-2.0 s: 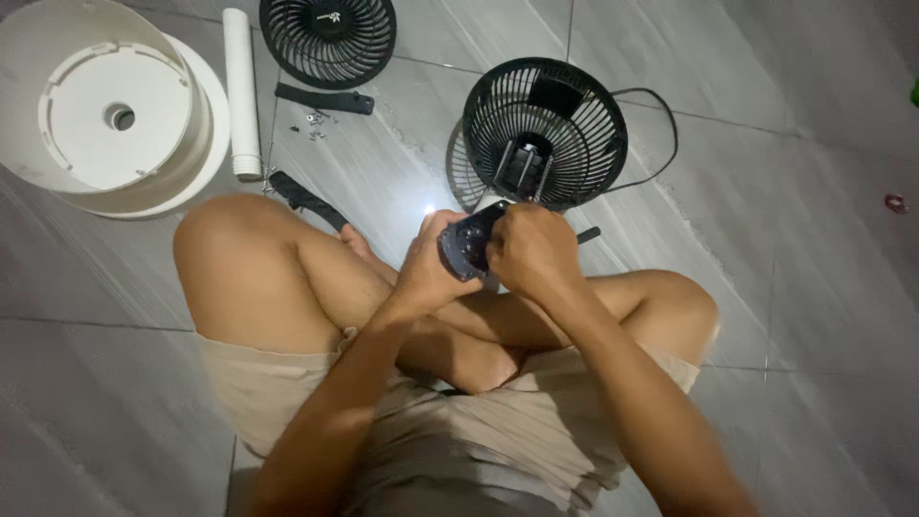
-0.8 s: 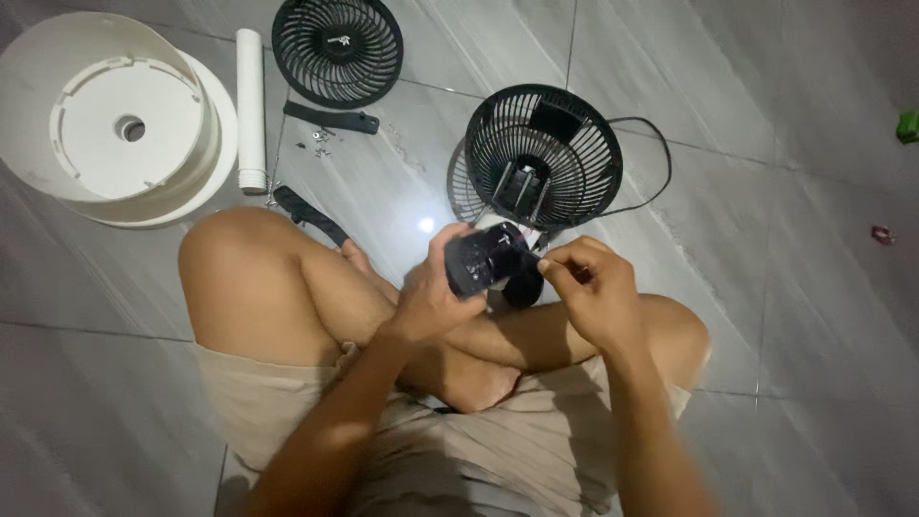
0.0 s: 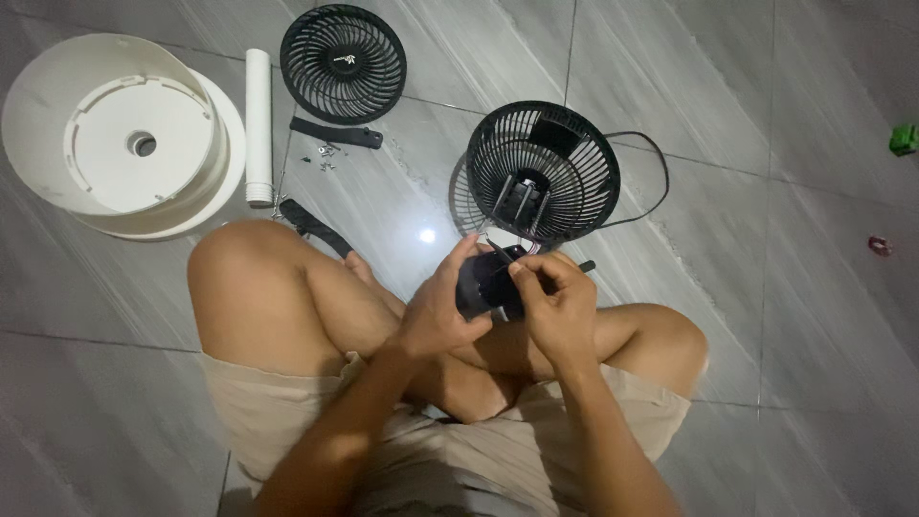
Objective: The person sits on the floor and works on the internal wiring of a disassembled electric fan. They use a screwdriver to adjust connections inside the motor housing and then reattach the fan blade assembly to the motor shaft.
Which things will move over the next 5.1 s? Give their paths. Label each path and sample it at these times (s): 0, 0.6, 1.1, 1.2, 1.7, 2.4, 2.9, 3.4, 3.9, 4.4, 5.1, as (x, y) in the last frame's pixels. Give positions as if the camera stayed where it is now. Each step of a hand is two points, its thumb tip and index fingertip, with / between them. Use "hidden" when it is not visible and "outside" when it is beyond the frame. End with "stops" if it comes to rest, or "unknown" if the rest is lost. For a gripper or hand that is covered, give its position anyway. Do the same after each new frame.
black tweezers: (505, 256) (501, 266) (496, 274) (494, 274) (495, 274) (494, 276) (492, 278) (497, 276) (526, 279) (540, 288) hidden
left hand: (488, 315)/(470, 235) (481, 294)/(459, 233) (469, 253)/(474, 247) (470, 253)/(473, 245) (472, 257)/(474, 250) (470, 258)/(472, 251) (470, 259)/(468, 254) (462, 252)/(468, 241) (502, 343)/(491, 266) (502, 310)/(497, 261) (496, 312)/(493, 260)
right hand: (516, 267)/(519, 267) (504, 274)/(504, 273) (505, 283)/(506, 284) (503, 283)/(504, 284) (505, 282)/(505, 287) (503, 284)/(506, 293) (504, 286)/(502, 293) (507, 283)/(507, 291) (530, 284)/(531, 288) (539, 303)/(543, 296) (514, 288)/(521, 292)

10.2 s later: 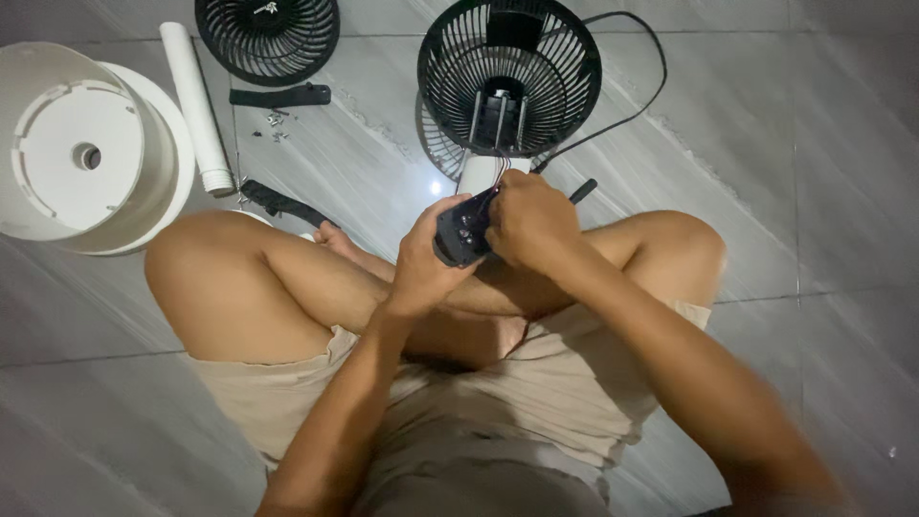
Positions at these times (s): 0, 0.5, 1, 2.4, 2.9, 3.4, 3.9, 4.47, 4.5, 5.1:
left hand: (487, 251)/(461, 196) (478, 259)/(463, 209) (479, 264)/(469, 215) (484, 260)/(443, 187) stops
right hand: (495, 231)/(503, 223) (517, 241)/(518, 234) (505, 236)/(508, 231) (495, 231)/(505, 226) (493, 232)/(504, 229) (491, 222)/(501, 221) (496, 231)/(505, 221) stops

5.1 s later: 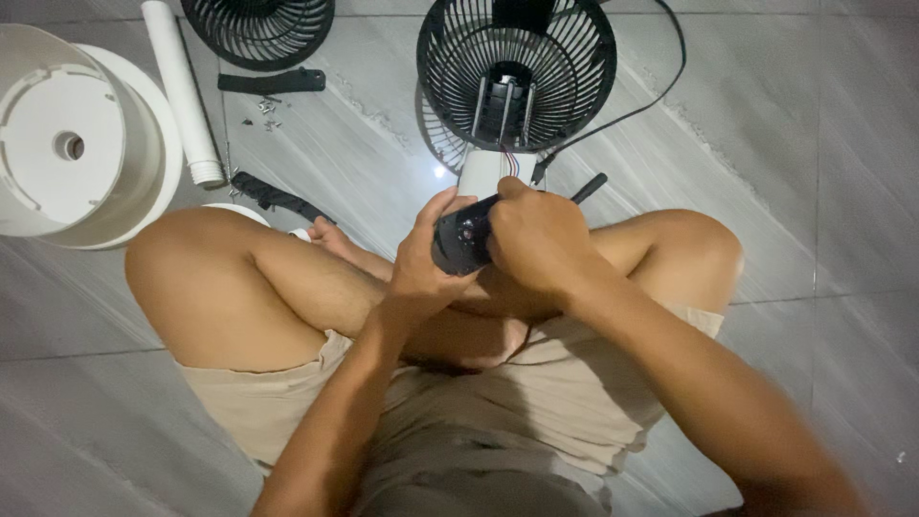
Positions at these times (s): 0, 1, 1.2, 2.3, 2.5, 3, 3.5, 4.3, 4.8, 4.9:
black tweezers: hidden (549, 219) (624, 158) hidden hidden (611, 182) stops
black screwdriver: (584, 191) (584, 191) (584, 191) (580, 195) (592, 187) (646, 181) (544, 232) (527, 233) stops
right hand: (500, 235)/(512, 230) (550, 232)/(552, 224) (633, 174)/(642, 162) (588, 182)/(580, 178) (607, 178)/(592, 182) (647, 198)/(650, 172) (563, 244)/(561, 222) (534, 247)/(532, 219) stops

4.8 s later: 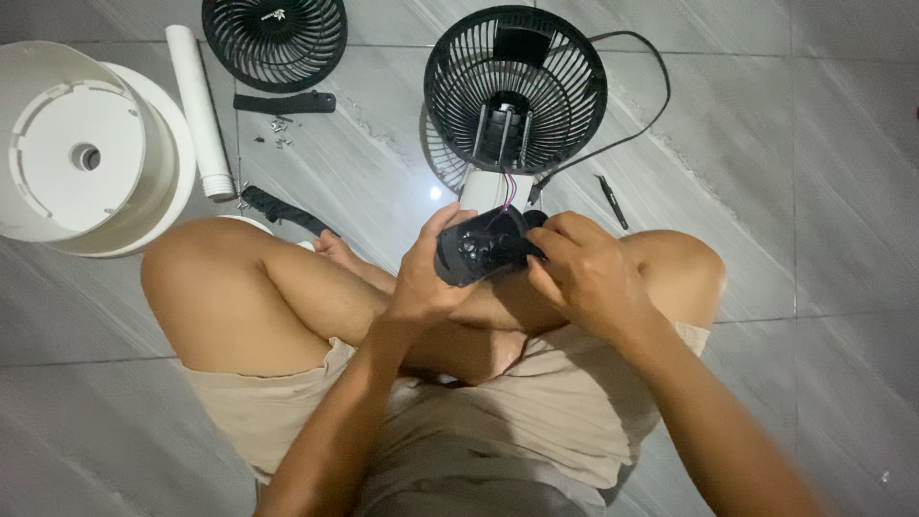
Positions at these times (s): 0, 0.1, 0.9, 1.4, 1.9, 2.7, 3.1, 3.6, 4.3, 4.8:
black screwdriver: (527, 248) (527, 249) (524, 243) (521, 240) (516, 243) (516, 233) (509, 231) (511, 223) stops
right hand: (531, 263)/(529, 235) (532, 263)/(530, 235) (526, 255)/(524, 230) (513, 251)/(527, 236) (517, 256)/(511, 225) (506, 243)/(523, 226) (503, 240)/(519, 220) (495, 224)/(521, 212) (496, 225)/(521, 207) (494, 235)/(520, 211)

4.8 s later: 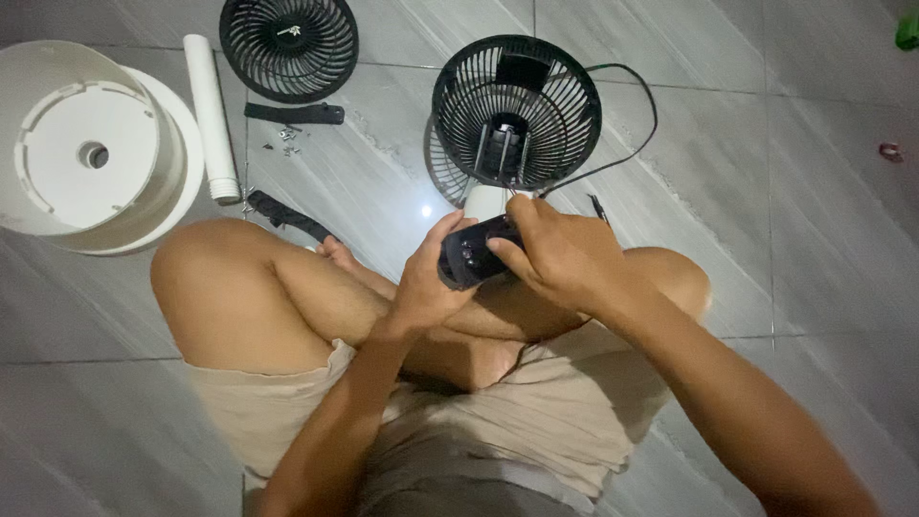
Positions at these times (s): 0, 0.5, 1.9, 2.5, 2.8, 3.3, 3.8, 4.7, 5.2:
black screwdriver: (511, 234) (508, 232) (508, 228) (505, 232) (502, 236) (505, 232) (505, 234) (502, 230) (491, 233)
right hand: (498, 245)/(523, 223) (503, 245)/(518, 219) (495, 234)/(520, 212) (493, 241)/(518, 220) (497, 244)/(512, 224) (488, 239)/(519, 226) (500, 244)/(518, 217) (494, 233)/(518, 217) (480, 239)/(503, 224)

